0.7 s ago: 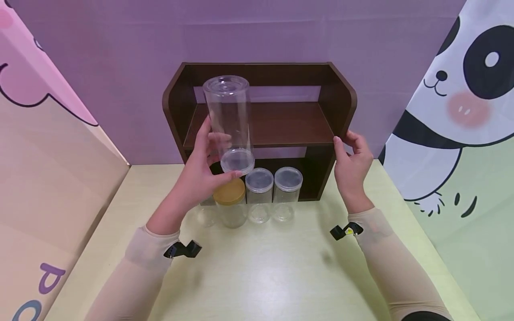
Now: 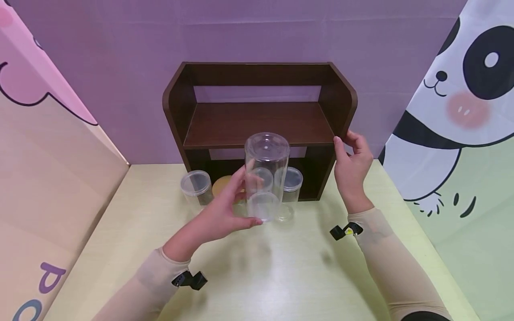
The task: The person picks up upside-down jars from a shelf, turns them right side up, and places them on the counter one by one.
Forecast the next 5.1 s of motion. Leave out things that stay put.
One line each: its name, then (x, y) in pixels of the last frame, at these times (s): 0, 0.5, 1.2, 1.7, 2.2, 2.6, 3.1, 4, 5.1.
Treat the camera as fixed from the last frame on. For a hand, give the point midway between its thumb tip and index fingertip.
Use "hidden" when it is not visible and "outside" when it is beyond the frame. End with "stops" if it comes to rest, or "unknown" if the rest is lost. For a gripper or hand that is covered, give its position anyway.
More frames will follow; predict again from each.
tall clear plastic jar with clear lid: (266, 177) (269, 186) (275, 191) (274, 191) (276, 191) (280, 189) (267, 185) (260, 195) (262, 204)
left hand: (252, 191) (254, 198) (261, 203) (263, 209) (263, 213) (252, 209) (228, 189) (220, 180) (257, 183)
right hand: (330, 135) (331, 135) (266, 163) (264, 167) (268, 167) (289, 168) (297, 177) (281, 204) (261, 218)

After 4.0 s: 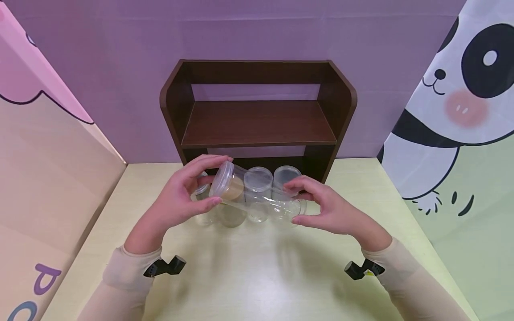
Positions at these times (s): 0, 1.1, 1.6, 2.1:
tall clear plastic jar with clear lid: (259, 194) (261, 204) (263, 202) (271, 201)
left hand: (219, 180) (256, 182) (207, 148) (169, 133)
right hand: (280, 203) (260, 217) (262, 216) (269, 215)

